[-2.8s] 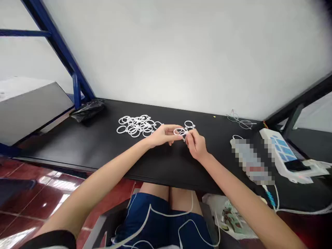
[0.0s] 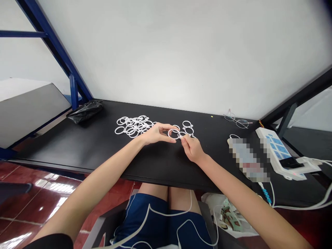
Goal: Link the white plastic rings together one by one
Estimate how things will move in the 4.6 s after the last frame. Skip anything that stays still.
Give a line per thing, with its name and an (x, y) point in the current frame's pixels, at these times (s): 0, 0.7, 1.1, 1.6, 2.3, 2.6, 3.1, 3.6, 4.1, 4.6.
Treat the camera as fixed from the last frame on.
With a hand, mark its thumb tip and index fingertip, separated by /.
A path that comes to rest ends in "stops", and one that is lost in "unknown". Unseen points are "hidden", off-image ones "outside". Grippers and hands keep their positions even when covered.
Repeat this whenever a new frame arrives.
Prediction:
white plastic ring: (173, 133) (174, 134) (162, 119) (144, 118) hidden hidden hidden hidden hidden hidden
white plastic ring: (176, 129) (176, 129) (176, 129) (176, 129) (176, 129) (176, 129) (176, 129) (170, 133) (171, 134) (170, 131)
left hand: (175, 144)/(180, 132) (175, 144)/(179, 134) (167, 126)/(166, 117) (149, 121)/(145, 115) (147, 120)/(141, 118) (159, 121)/(160, 117) (172, 137)/(175, 132) (170, 136)/(173, 132) (173, 138)/(177, 133) (168, 136)/(175, 131)
right hand: (182, 139)/(184, 146) (182, 140)/(184, 147) (177, 139)/(178, 142) (177, 139)/(177, 140) (177, 139)/(176, 140) (182, 134)/(182, 135) (188, 130)/(188, 130) stops

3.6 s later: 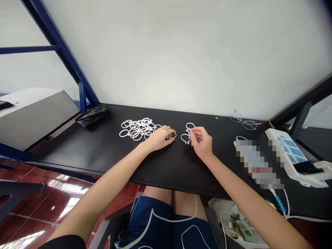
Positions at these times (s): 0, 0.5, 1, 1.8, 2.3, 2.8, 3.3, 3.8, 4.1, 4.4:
white plastic ring: (172, 136) (173, 136) (172, 133) (176, 142) (175, 144) (176, 138) (174, 135) (177, 132) stops
left hand: (173, 138)/(176, 134) (176, 140)/(180, 136) (171, 138)/(178, 133) (178, 144)/(180, 137) (174, 140)/(175, 141) (172, 137)/(173, 138) (171, 133)/(172, 136) (182, 139)/(182, 128) stops
right hand: (190, 132)/(192, 132) (190, 132)/(191, 133) (189, 132)/(191, 133) (189, 133)/(190, 133) (189, 133)/(190, 133) (178, 144)/(180, 139) (182, 139)/(179, 135) (184, 136)/(184, 137) stops

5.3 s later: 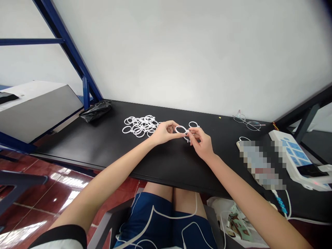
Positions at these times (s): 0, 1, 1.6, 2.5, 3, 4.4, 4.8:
left hand: (185, 135)/(181, 130) (185, 141)/(183, 135) (185, 142)/(183, 135) (184, 141)/(181, 136) (184, 138)/(182, 131) (157, 121)/(150, 121) (158, 121)/(152, 120)
right hand: (189, 134)/(188, 132) (192, 137)/(192, 143) (191, 138)/(191, 144) (190, 137)/(192, 143) (196, 132)/(197, 140) stops

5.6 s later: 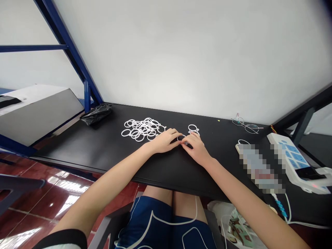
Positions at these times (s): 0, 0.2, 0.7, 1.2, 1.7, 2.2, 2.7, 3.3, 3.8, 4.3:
left hand: (181, 142)/(184, 136) (181, 141)/(184, 137) (181, 136)/(177, 138) (182, 137)/(178, 136) (185, 138)/(183, 133) stops
right hand: (182, 142)/(183, 146) (184, 141)/(184, 145) (185, 139)/(184, 137) (186, 138)/(186, 140) (188, 137)/(187, 139) stops

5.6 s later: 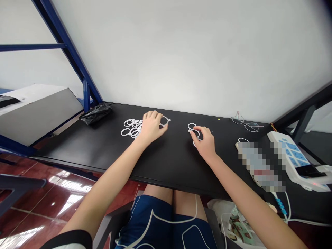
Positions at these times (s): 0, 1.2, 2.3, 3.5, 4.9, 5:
white plastic ring: (197, 142) (197, 142) (197, 142) (197, 142) (185, 137) (183, 135)
left hand: (167, 124)/(163, 119) (154, 124)/(147, 123) (158, 117)/(156, 115) (175, 128)/(176, 127) (188, 134)/(186, 138) (185, 130)/(184, 135)
right hand: (193, 132)/(192, 130) (191, 136)/(191, 135) (191, 136)/(189, 135) (192, 132)/(192, 131) (193, 133)/(186, 132) (190, 134)/(186, 132)

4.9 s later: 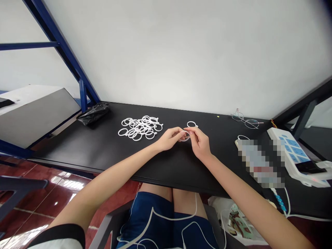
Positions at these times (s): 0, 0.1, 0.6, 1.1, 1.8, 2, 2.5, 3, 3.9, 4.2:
white plastic ring: (184, 136) (182, 133) (178, 131) (178, 133) (178, 132) (181, 130) (182, 128) (181, 129) (180, 132) (179, 133)
left hand: (187, 133)/(185, 137) (184, 129)/(183, 134) (181, 126)/(182, 130) (182, 126)/(183, 130) (186, 137)/(183, 127) (186, 138)/(185, 125) (183, 133)/(182, 124) (182, 135)/(180, 127) (182, 138)/(181, 129) (181, 138)/(181, 130)
right hand: (191, 132)/(185, 131) (189, 132)/(185, 130) (185, 135)/(183, 132) (182, 137)/(182, 138) (185, 136)/(184, 134) (189, 133)/(187, 131) (189, 132)/(189, 132) (189, 133)/(188, 133) (188, 135)/(187, 136) (188, 136)/(187, 138)

